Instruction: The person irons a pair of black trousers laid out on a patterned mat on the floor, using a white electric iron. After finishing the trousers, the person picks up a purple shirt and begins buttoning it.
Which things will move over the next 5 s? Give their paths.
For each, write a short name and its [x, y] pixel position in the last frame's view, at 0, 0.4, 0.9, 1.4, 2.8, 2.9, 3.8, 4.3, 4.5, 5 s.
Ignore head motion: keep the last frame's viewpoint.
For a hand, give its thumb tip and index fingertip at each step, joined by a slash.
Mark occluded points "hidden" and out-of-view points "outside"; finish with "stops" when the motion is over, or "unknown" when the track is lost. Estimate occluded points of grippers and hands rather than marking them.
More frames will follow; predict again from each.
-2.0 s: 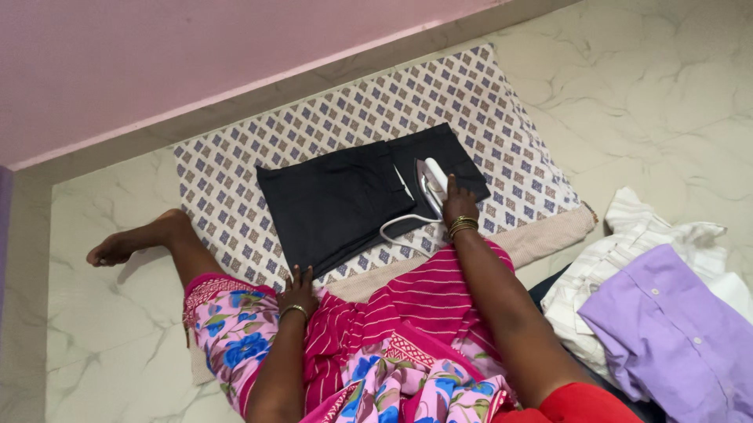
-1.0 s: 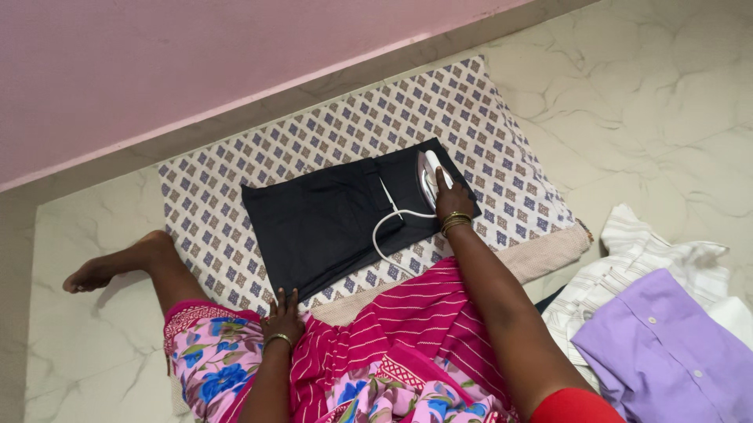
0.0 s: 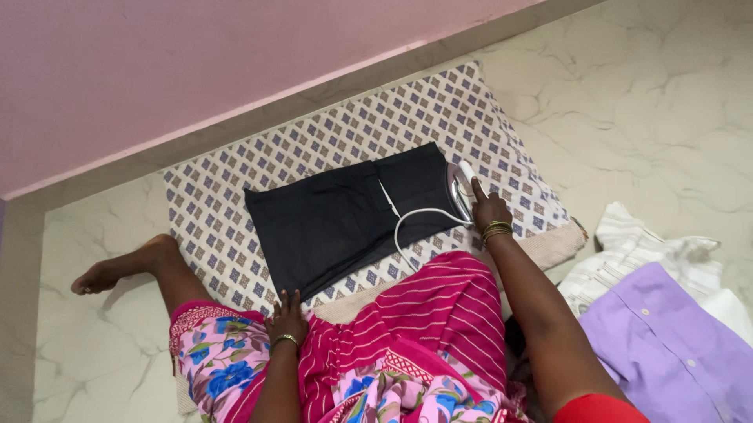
white electric iron: [462, 192] [489, 215] [489, 213] [541, 212] [536, 199] stops
left hand: [302, 316]/[296, 288] [304, 316]/[296, 289] [305, 315]/[297, 289] [306, 313]/[298, 287] [311, 311]/[299, 285] [311, 311]/[299, 285] [285, 275]/[270, 268] [295, 275]/[291, 278] [291, 272]/[289, 272] [279, 284]/[281, 285]
right hand: [474, 203]/[473, 177] [501, 233]/[505, 205] [495, 205]/[500, 204] [536, 222]/[550, 214] [484, 320]/[481, 316] [484, 337]/[481, 334] [441, 193]/[447, 186] [445, 195]/[462, 203] [453, 188]/[469, 194] [440, 193]/[458, 189]

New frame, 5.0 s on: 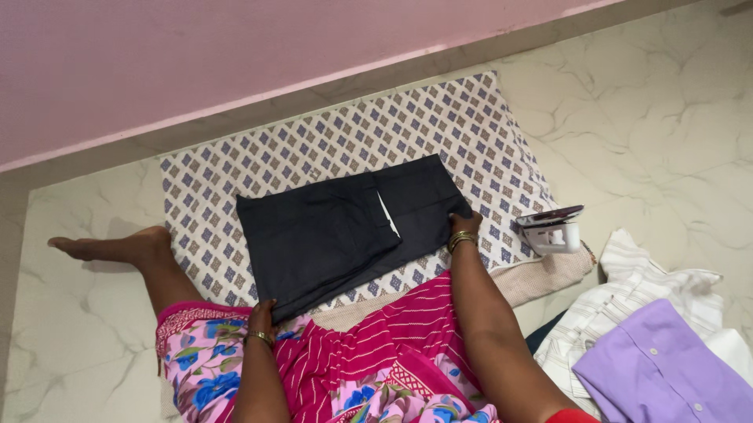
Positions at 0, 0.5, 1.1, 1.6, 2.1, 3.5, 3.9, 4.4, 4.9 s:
black trousers: [348, 234] [358, 230] [382, 297] [337, 208] stops
white electric iron: [551, 230] [551, 230] [551, 230] [551, 230] [551, 230] [391, 236] [292, 252] [253, 260] [244, 271]
left hand: [275, 293]/[277, 293] [261, 275]/[264, 269] [241, 319]/[255, 307] [209, 231]/[214, 226] [258, 287]/[235, 277] [264, 273]/[256, 260] [268, 279]/[264, 272] [257, 272]/[251, 263] [260, 276]/[245, 265]
right hand: [450, 211]/[468, 208] [462, 205]/[468, 194] [501, 241]/[504, 228] [460, 166]/[455, 163] [513, 248]/[511, 250] [405, 231]/[410, 215] [306, 246]/[309, 226] [280, 275]/[269, 241] [274, 279]/[251, 263]

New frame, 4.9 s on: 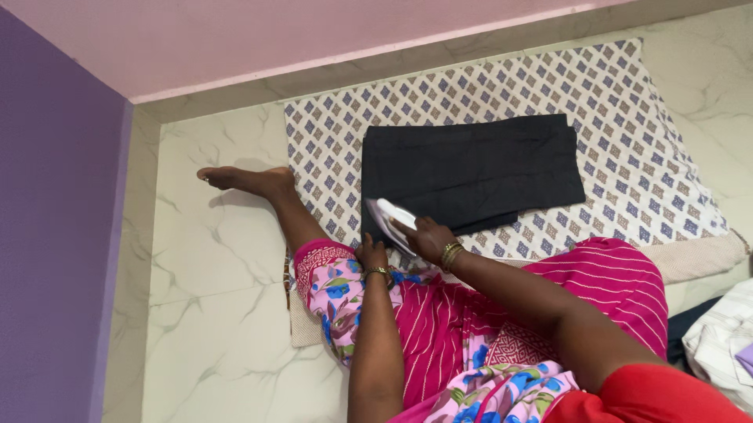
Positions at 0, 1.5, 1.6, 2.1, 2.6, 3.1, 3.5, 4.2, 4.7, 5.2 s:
white electric iron: [392, 224] [382, 152] [383, 151] [392, 188] [436, 209] [472, 201] [500, 194] [554, 187] [563, 179] [576, 154]
left hand: [381, 238]/[365, 227] [387, 238]/[366, 228] [387, 239]/[365, 228] [390, 240]/[376, 226] [387, 243]/[372, 231] [383, 243]/[371, 232] [384, 245]/[371, 234] [381, 249]/[367, 235] [407, 240]/[400, 224] [415, 220]/[400, 202]
right hand: [411, 239]/[392, 220] [390, 163]/[378, 141] [391, 164]/[379, 141] [396, 201]/[385, 180] [440, 217]/[429, 198] [474, 206]/[466, 188] [508, 206]/[500, 180] [563, 205]/[552, 181] [558, 212]/[577, 177] [571, 185]/[579, 161]

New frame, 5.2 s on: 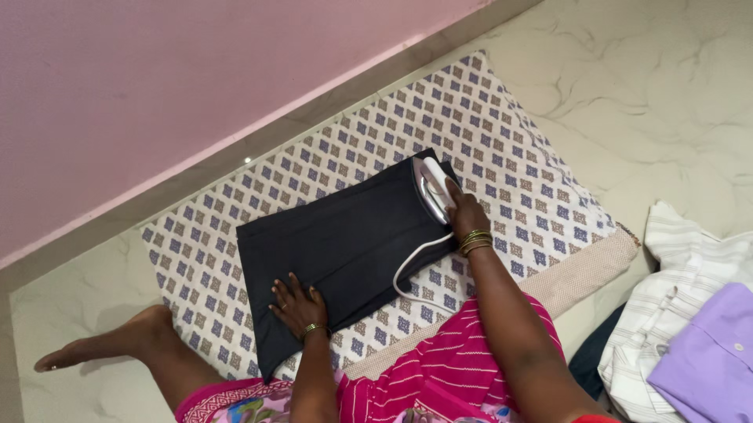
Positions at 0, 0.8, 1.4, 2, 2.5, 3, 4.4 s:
white electric iron: [433, 189] [442, 177] [407, 196] [359, 243] [388, 205] [401, 199] [455, 194]
left hand: [310, 287]/[289, 274] [311, 288]/[290, 273] [312, 286]/[290, 272] [305, 246]/[287, 230] [304, 246]/[285, 232] [304, 245]/[286, 231] [277, 398]/[275, 381]
right hand: [449, 210]/[450, 181] [452, 198]/[465, 166] [428, 210]/[431, 187] [384, 256]/[376, 230] [405, 223]/[408, 197] [418, 216]/[421, 191] [475, 207]/[480, 183]

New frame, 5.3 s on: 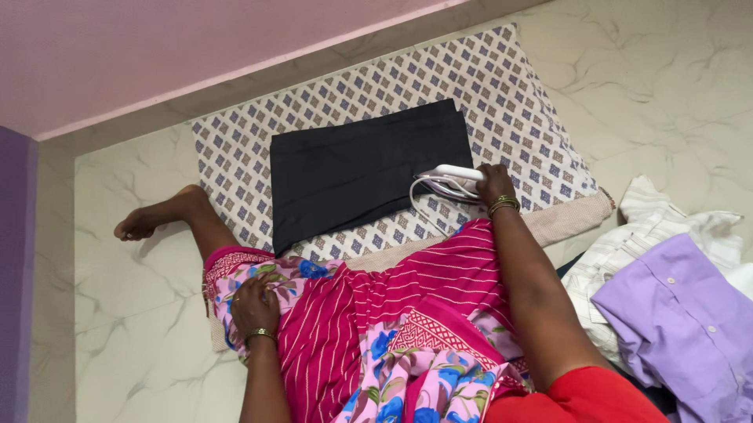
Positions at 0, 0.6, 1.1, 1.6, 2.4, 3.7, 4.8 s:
white electric iron: [452, 183] [461, 186] [485, 187] [550, 190] [543, 188] [543, 182] [543, 182]
left hand: [269, 290]/[265, 280] [295, 370]/[304, 328] [314, 366]/[319, 339] outside outside [406, 244]/[416, 233] [297, 193]/[315, 208]
right hand: [479, 182]/[478, 167] [490, 186]/[484, 173] [507, 185]/[508, 177] [532, 203]/[558, 195] [522, 203]/[550, 189] [460, 214]/[460, 201] [409, 226]/[406, 221]

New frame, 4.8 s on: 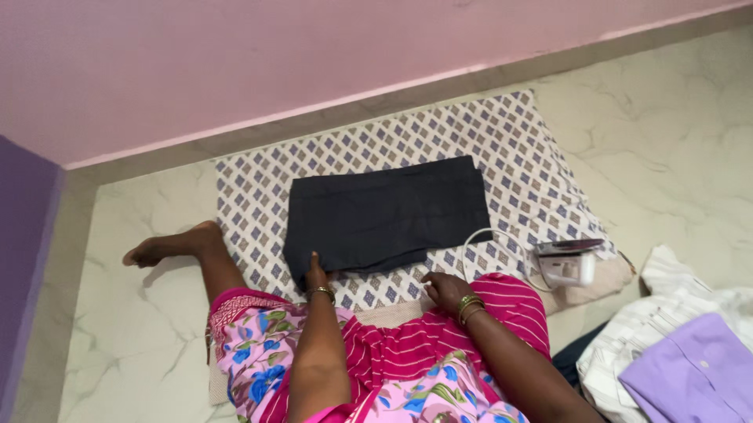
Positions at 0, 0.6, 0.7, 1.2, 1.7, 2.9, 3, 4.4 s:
black trousers: [385, 217] [267, 228] [189, 246] outside outside [148, 264] [146, 271] [147, 286]
left hand: [314, 244]/[329, 259] [210, 220]/[218, 206] [148, 241]/[149, 226] outside outside [171, 345]/[134, 353] [173, 357]/[138, 368] [203, 261]/[180, 256]
right hand: [428, 288]/[425, 283] [429, 283]/[426, 279] [430, 281]/[427, 276] [437, 273]/[434, 266] [444, 270]/[443, 265] [439, 268]/[438, 263] [440, 269]/[438, 264] [440, 276]/[440, 271]

